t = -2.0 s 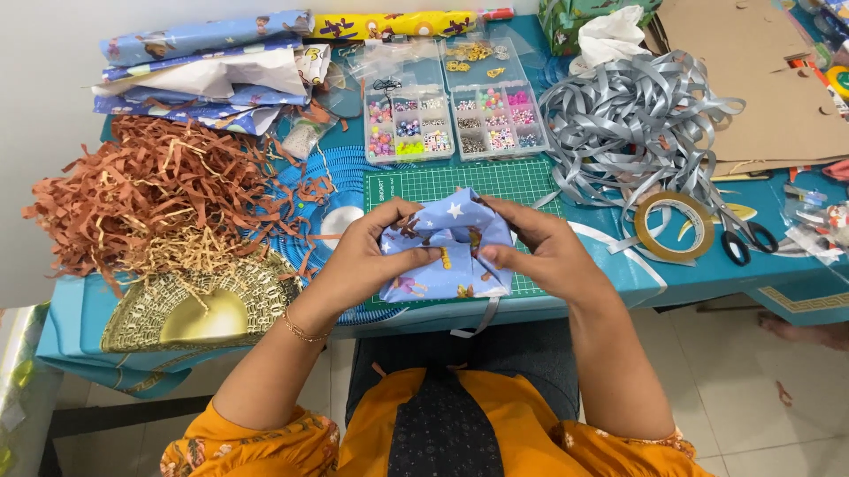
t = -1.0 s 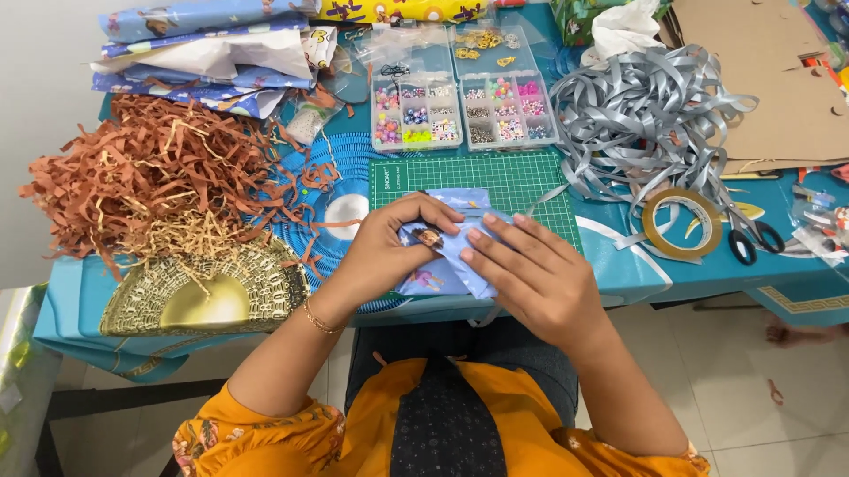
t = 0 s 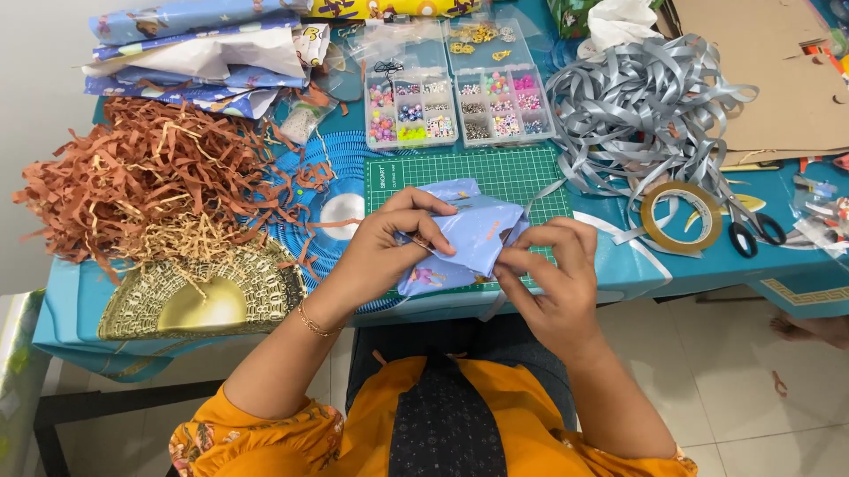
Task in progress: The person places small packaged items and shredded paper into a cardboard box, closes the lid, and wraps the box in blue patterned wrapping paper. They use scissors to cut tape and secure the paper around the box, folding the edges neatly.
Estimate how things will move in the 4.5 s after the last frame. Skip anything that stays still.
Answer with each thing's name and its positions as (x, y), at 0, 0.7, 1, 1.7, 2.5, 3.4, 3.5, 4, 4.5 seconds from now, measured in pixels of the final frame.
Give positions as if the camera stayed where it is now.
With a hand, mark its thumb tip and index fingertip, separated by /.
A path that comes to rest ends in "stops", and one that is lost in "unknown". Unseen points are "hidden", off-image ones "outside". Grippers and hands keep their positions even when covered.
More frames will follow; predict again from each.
box wrapped in blue patterned paper: (458, 238) (463, 238) (462, 234) (457, 226) (450, 225) (440, 182) (429, 169) (480, 208) (484, 180)
left hand: (443, 242)/(450, 250) (450, 244)/(458, 249) (446, 238)/(456, 244) (461, 300)/(470, 229) (441, 263)/(451, 227) (434, 209)/(431, 156) (423, 202)/(413, 128) (495, 276)/(512, 258) (526, 331)/(545, 286)
right hand: (499, 257)/(498, 255) (500, 266)/(493, 276) (487, 265)/(480, 264) (474, 283)/(463, 264) (512, 204)/(500, 200) (515, 244)/(517, 215) (602, 245)/(604, 221) (653, 262)/(659, 249) (680, 260)/(679, 246)

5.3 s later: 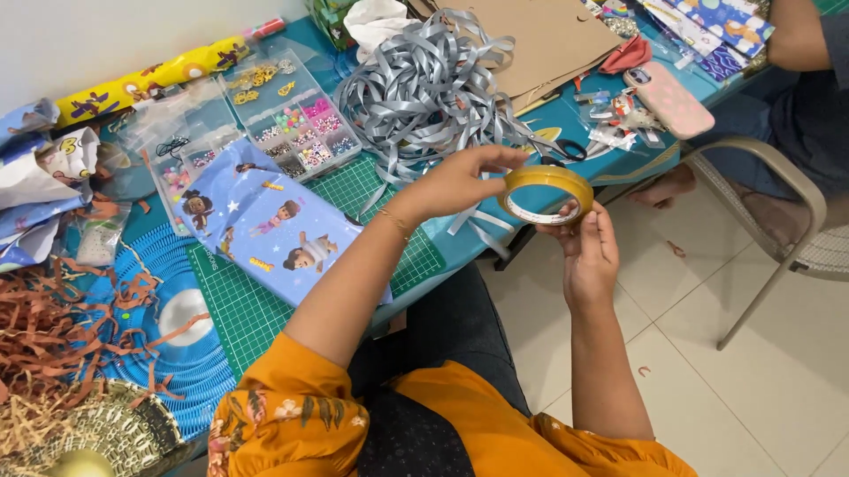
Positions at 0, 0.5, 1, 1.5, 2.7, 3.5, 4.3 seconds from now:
roll of clear yellowish tape: (545, 195) (521, 193) (496, 176) (498, 176) (482, 199) (481, 233) (462, 223)
black-handled scissors: (552, 147) (552, 147) (552, 147) (547, 148) (603, 174) (589, 202) (529, 164)
left hand: (501, 188)/(529, 155) (508, 147)/(507, 143) (503, 107)/(504, 103) (506, 107)/(512, 105) (464, 118)/(503, 64) (483, 148)/(531, 97) (503, 186)/(490, 62)
right hand: (596, 217)/(578, 200) (566, 207)/(552, 187) (496, 187)/(488, 165) (536, 173)/(544, 183) (599, 202)/(568, 147) (614, 220)/(577, 198) (546, 167)/(550, 203)

